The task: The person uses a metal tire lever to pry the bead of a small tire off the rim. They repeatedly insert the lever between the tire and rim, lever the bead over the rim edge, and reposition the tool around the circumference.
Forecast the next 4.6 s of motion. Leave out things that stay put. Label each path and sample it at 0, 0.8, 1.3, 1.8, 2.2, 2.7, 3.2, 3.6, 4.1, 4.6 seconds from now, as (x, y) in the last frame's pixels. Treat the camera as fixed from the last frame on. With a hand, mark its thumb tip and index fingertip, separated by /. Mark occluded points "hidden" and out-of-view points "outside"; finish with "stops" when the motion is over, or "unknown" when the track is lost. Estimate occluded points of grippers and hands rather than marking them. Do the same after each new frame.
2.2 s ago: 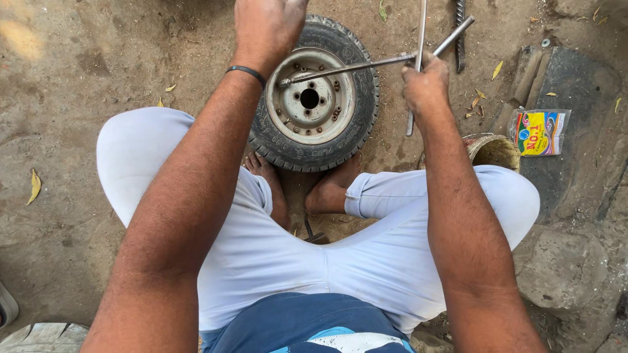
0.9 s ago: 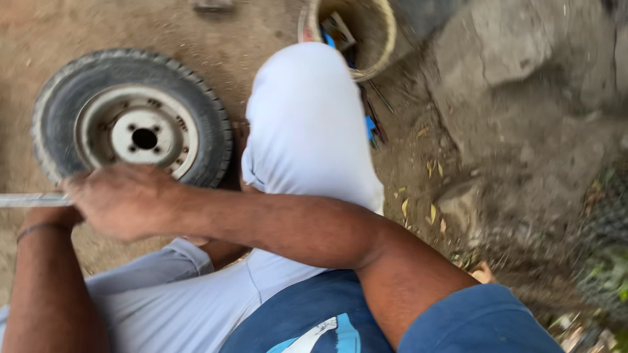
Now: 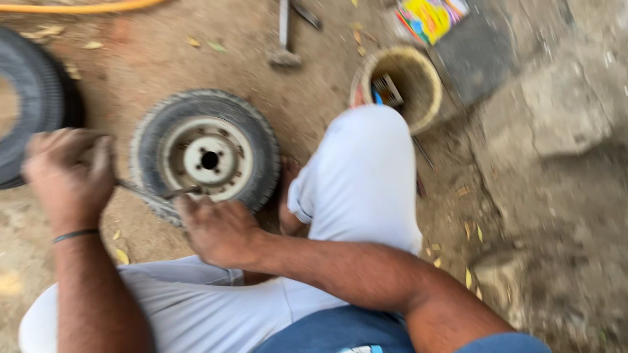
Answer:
T-handle socket wrench with long silver crossbar: (147, 195) (170, 184) (119, 160) (164, 115) (166, 104) (195, 103) (198, 78) (172, 118) (201, 99) (188, 102)
left hand: (100, 150)/(99, 153) (126, 96)/(120, 69) (70, 112)/(89, 100) (114, 114)/(118, 116) (144, 106)/(139, 101) (188, 148)/(172, 144) (192, 135)/(179, 144) (176, 124)/(153, 113) (233, 135)/(211, 137) (206, 132)/(195, 144)
right hand: (196, 228)/(189, 194) (177, 214)/(169, 194) (170, 225)/(164, 183) (225, 104)/(230, 106) (209, 94)/(214, 93) (195, 38)/(203, 35) (180, 89)/(224, 33) (224, 114)/(199, 114) (192, 78)/(185, 31) (187, 79)/(169, 50)

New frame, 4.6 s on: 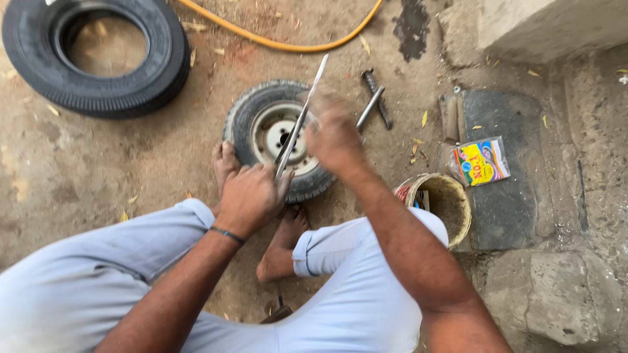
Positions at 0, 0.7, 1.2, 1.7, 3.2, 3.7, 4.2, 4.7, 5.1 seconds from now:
T-handle socket wrench with long silver crossbar: (290, 145) (297, 123) (285, 150) (286, 151) (299, 141) (299, 122) (299, 133) (294, 145) (287, 174)
left hand: (291, 174)/(273, 176) (278, 172)/(254, 127) (293, 177)/(262, 148) (284, 171)/(257, 140) (316, 156)/(301, 138) (297, 124)/(304, 122) (306, 135)/(306, 140) (309, 144)/(308, 153) (300, 162)/(295, 159)
right hand: (301, 130)/(301, 105) (307, 146)/(304, 109) (309, 126)/(333, 97) (300, 132)/(301, 114) (292, 122)/(310, 104) (289, 152)/(309, 113) unknown

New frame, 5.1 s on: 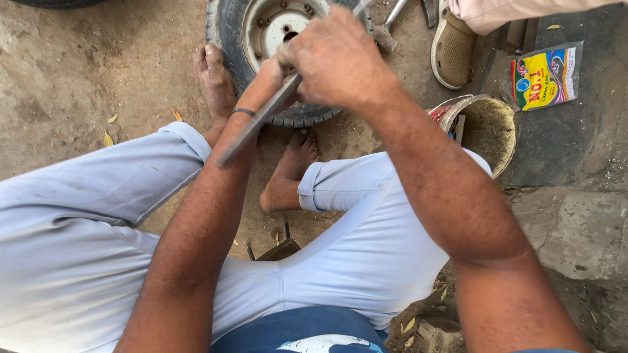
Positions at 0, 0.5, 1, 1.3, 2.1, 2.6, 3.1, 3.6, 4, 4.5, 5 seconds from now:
T-handle socket wrench with long silver crossbar: (289, 86) (303, 41) (342, 39) (318, 47) (348, 28) (350, 26) (327, 41) (315, 48) (290, 34) outside (301, 25)
left hand: (308, 69)/(301, 64) (264, 78)/(276, 57) (281, 100)/(304, 71) (253, 38)/(255, 25) (326, 52)/(307, 44) (328, 77)/(319, 62) outside outside (277, 53)/(252, 40) (178, 47)/(150, 35) (230, 58)/(207, 52)
right hand: (295, 76)/(290, 61) (297, 46)/(312, 51) (328, 36)/(345, 34) (310, 64)/(330, 52) outside (323, 12)/outside (304, 34)/outside (297, 68)/outside (353, 9)/outside unknown

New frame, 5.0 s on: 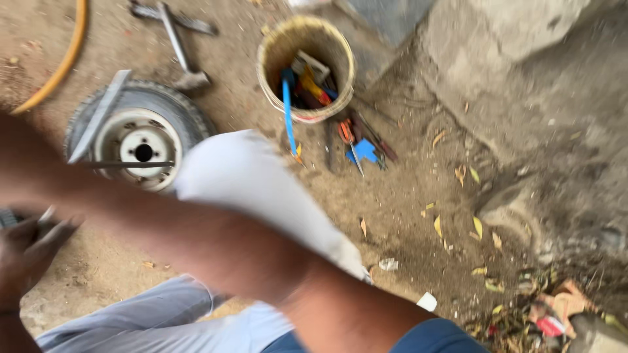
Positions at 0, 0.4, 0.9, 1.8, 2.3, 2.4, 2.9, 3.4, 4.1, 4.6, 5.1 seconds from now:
T-handle socket wrench with long silver crossbar: (83, 163) (78, 136) (94, 133) (103, 142) (76, 159) (69, 150) (68, 118) (81, 137) (59, 134) (80, 141) (81, 156)
left hand: (81, 223)/(74, 232) (84, 168)/(98, 167) (74, 160)/(75, 162) (132, 167)/(127, 170) (66, 166)/(51, 159) (42, 169)/(5, 160) (68, 157)/(60, 151) (96, 161)/(94, 170) (67, 168)/(22, 147) (78, 168)/(74, 161) (67, 178)/(60, 166)
right hand: outside (96, 119)/(121, 116) (71, 112)/(87, 107) (102, 71)/(53, 70) (81, 141)/(27, 119) (95, 128)/(81, 133) (78, 119)/(73, 92) (75, 88)/(79, 57) (97, 140)/(71, 148) (108, 129)/(113, 139) (103, 140)/(83, 139)

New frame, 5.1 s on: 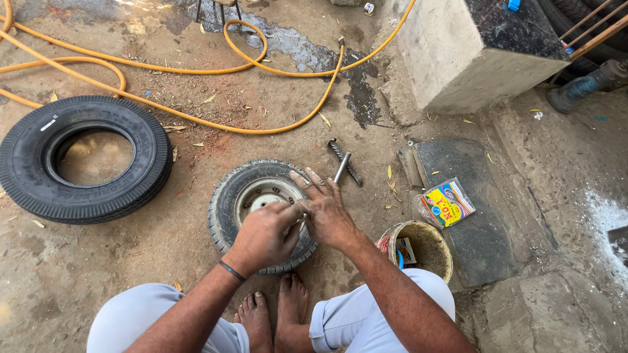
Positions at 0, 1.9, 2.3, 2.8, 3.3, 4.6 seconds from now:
T-handle socket wrench with long silver crossbar: (299, 218) (316, 216) (305, 229) (303, 222) (320, 215) (307, 212)
short dark T-handle wrench with swivel socket: hidden (212, 176) (204, 226) (214, 244) stops
left hand: (299, 229)/(298, 219) (187, 147)/(183, 144) (190, 230)/(188, 231) (253, 226)/(251, 213) (310, 224)/(306, 224) (307, 219)/(306, 219)
right hand: (306, 215)/(296, 205) (317, 223)/(317, 204) (311, 226)/(321, 227) (298, 223)/(316, 224) (313, 209)/(324, 188) (301, 210)/(313, 187)

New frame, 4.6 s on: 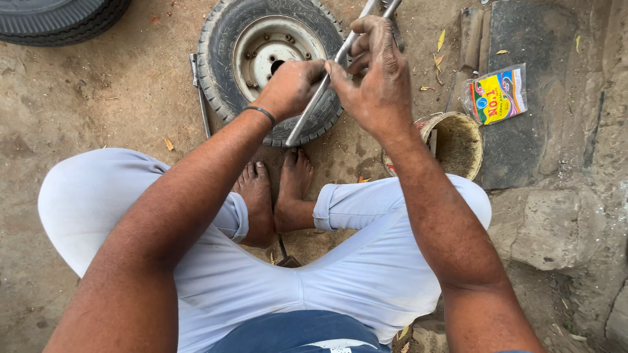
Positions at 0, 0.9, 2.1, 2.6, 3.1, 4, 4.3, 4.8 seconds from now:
T-handle socket wrench with long silver crossbar: (332, 71) (354, 78) (393, 120) (393, 120) (382, 119) (391, 134) (386, 141) (386, 141)
short dark T-handle wrench with swivel socket: (201, 98) (201, 98) hidden (198, 90) (152, 23) (211, 22) (199, 48) (254, 96)
left hand: (329, 80)/(327, 81) (294, 81)/(301, 85) (181, 33)/(188, 39) (194, 101)/(193, 101) (166, 19)/(153, 7) (246, 9)/(242, 16) (274, 36)/(279, 48) (248, 3)/(240, 5)
right hand: (329, 65)/(354, 29) (360, 75)/(364, 87) (429, 67)/(429, 44) (406, 83)/(414, 72) (377, 125)/(394, 111) (367, 123)/(374, 102) (303, 83)/(302, 68) (334, 89)/(330, 102)

